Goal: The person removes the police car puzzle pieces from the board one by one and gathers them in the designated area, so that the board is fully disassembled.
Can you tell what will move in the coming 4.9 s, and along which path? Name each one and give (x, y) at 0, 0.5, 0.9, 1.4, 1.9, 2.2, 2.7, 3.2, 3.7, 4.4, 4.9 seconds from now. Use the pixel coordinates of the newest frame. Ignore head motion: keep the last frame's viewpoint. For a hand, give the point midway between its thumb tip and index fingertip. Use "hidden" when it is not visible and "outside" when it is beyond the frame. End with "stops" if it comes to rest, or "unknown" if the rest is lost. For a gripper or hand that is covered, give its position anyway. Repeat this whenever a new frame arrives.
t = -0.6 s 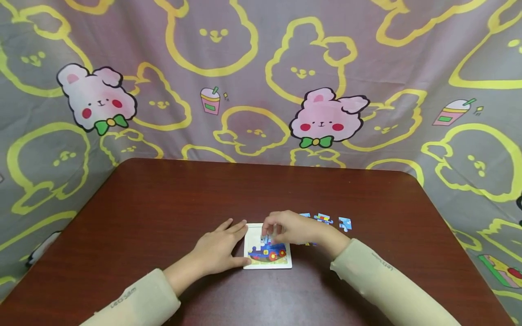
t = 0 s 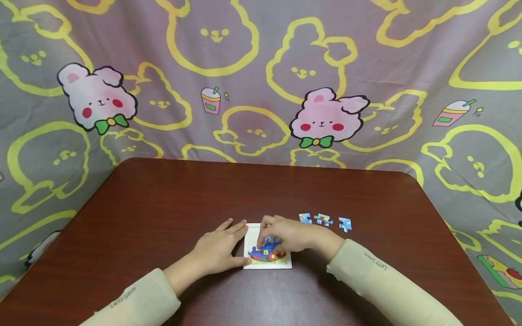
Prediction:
blue puzzle piece with yellow badge: (268, 244) (268, 245) (267, 245) (267, 244) (267, 244) (267, 244) (267, 244) (267, 244) (267, 244) (265, 244) (275, 237)
right hand: (265, 254) (267, 254) (266, 253) (266, 252) (264, 245) (264, 245) (265, 243) (264, 242) (261, 243) (260, 242) (269, 234)

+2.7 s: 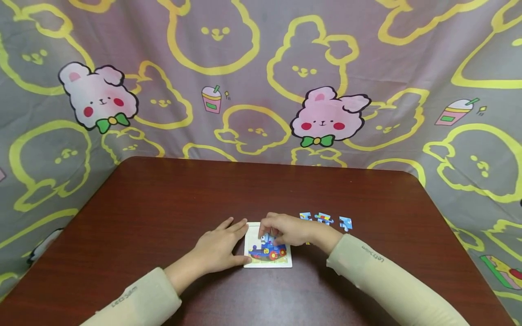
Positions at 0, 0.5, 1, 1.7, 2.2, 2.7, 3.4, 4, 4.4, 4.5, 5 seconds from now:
blue puzzle piece with yellow badge: (268, 243) (267, 243) (267, 243) (265, 243) (276, 235) (294, 233) (324, 235) (331, 237) (332, 238) stops
right hand: (266, 242) (264, 241) (261, 242) (260, 241) (270, 233) (288, 228) (318, 231) (326, 233) (328, 233) (328, 233) (321, 232)

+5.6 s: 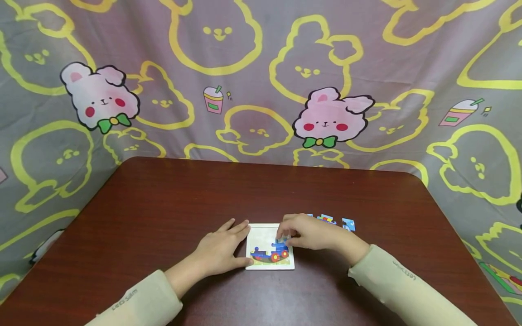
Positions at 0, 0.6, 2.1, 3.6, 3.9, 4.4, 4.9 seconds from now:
blue puzzle piece with car rear window: (281, 244) (280, 244) (279, 243) (298, 242) (307, 241) (323, 240) (344, 239)
right hand: (282, 244) (276, 251) (276, 244) (295, 241) (304, 240) (323, 236) (342, 235)

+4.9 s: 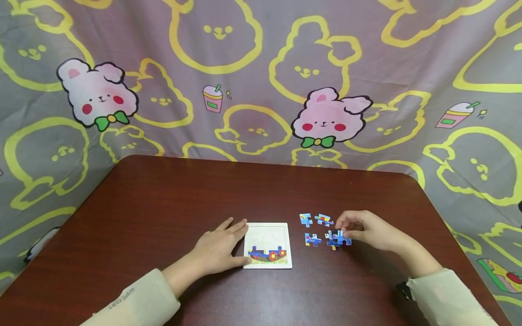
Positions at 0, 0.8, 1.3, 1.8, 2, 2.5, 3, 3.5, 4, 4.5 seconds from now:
blue puzzle piece with car rear window: (342, 238) (352, 241) (353, 239) (351, 245) stops
right hand: (340, 234) (349, 237) (349, 236) (346, 236) (336, 234) (286, 237) (261, 248) (257, 254) stops

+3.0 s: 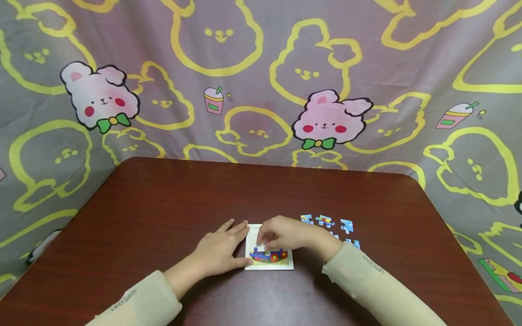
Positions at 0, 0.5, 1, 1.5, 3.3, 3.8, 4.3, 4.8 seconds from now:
corner puzzle piece with car bumper: (257, 257) (256, 257) (256, 256) (257, 256) (276, 257) (289, 255) (308, 257) (317, 263)
right hand: (262, 249) (259, 255) (259, 255) (258, 252) (277, 250) (291, 249) (310, 252) (318, 258)

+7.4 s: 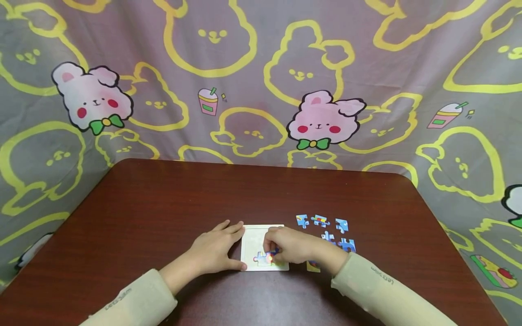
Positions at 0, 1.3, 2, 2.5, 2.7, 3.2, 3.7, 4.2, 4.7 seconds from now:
edge puzzle piece with red wheel: (265, 259) (264, 261) (274, 261) (286, 254) (292, 249) (312, 244) (328, 250) (332, 260) (334, 263)
right hand: (271, 257) (267, 259) (277, 257) (291, 251) (296, 248) (315, 243) (332, 248) (337, 258) (337, 260)

